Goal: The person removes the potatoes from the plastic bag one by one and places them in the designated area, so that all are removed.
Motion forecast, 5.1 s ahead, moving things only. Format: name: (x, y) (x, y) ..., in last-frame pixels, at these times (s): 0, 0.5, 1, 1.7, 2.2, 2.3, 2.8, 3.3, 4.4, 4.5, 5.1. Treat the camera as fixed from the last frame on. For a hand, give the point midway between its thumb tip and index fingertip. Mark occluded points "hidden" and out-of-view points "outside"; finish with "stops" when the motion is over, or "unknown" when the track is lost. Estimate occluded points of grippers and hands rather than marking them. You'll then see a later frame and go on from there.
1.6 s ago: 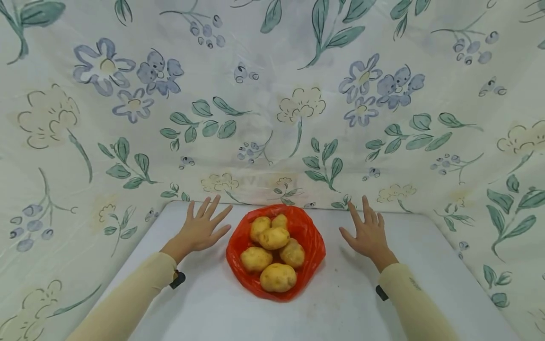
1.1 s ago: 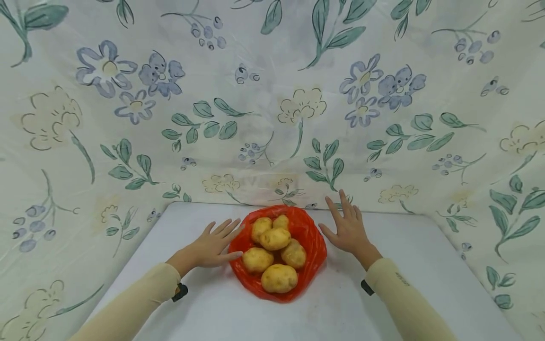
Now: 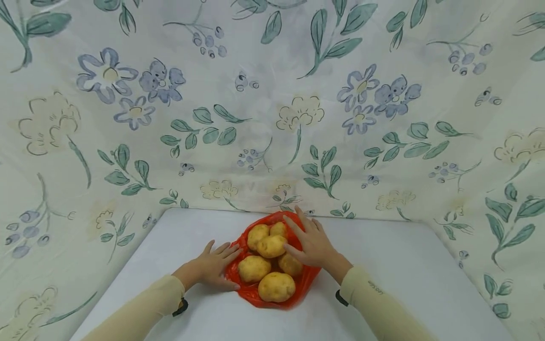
yellow potato: (272, 246) (272, 246) (272, 246) (270, 245) (270, 246) (269, 246) (269, 246) (267, 247) (268, 240) (270, 236) (283, 224)
right hand: (271, 229) (263, 235) (258, 237) (250, 238) (249, 239) (248, 239) (246, 241) (245, 246) (247, 239) (248, 236) (260, 223)

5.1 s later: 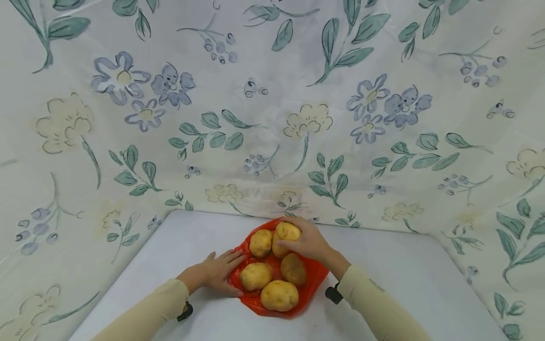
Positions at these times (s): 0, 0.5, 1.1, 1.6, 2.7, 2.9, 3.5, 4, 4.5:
yellow potato: (288, 232) (303, 227) (317, 223) (326, 223) (337, 229) (339, 231) (338, 235) stops
right hand: (264, 230) (280, 224) (294, 220) (304, 218) (318, 226) (320, 228) (321, 232) stops

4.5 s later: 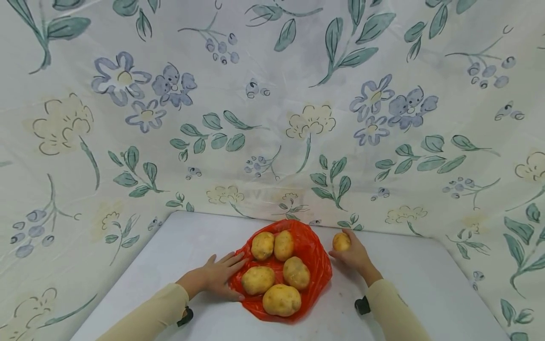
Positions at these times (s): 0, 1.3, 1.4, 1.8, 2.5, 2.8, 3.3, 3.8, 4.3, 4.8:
right hand: (322, 239) (322, 240) (322, 240) (323, 243) (321, 242) (321, 243) (320, 243) (322, 241) (338, 224) (353, 230)

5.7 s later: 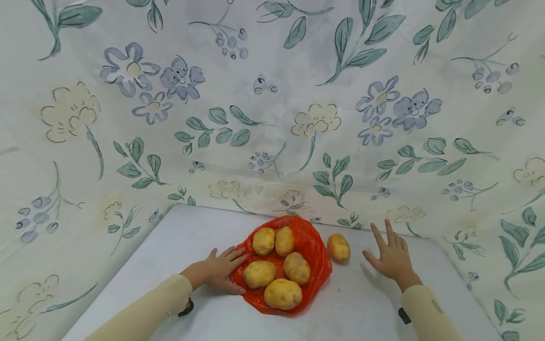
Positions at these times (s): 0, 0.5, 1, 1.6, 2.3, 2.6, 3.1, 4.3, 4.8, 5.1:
right hand: (352, 237) (351, 236) (334, 234) (312, 240) (291, 257) (286, 263) (281, 264) (277, 268) (273, 269) (271, 267)

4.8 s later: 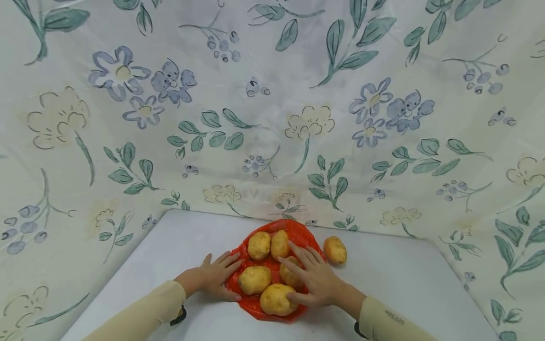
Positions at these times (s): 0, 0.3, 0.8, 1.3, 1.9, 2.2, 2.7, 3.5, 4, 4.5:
right hand: (268, 273) (266, 272) (261, 275) (257, 283) (255, 293) (254, 294) (255, 295) stops

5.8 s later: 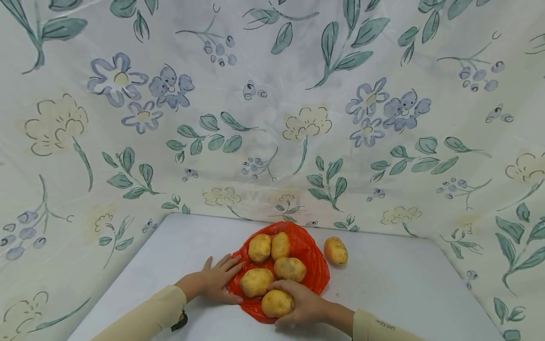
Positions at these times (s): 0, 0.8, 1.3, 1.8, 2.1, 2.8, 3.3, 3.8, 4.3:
large yellow potato: (278, 303) (280, 299) (282, 290) (287, 278) (290, 271) (302, 258) (309, 247) (321, 238) (325, 234)
right hand: (258, 301) (258, 298) (260, 288) (265, 276) (267, 269) (279, 256) (286, 245) (297, 235) (303, 233)

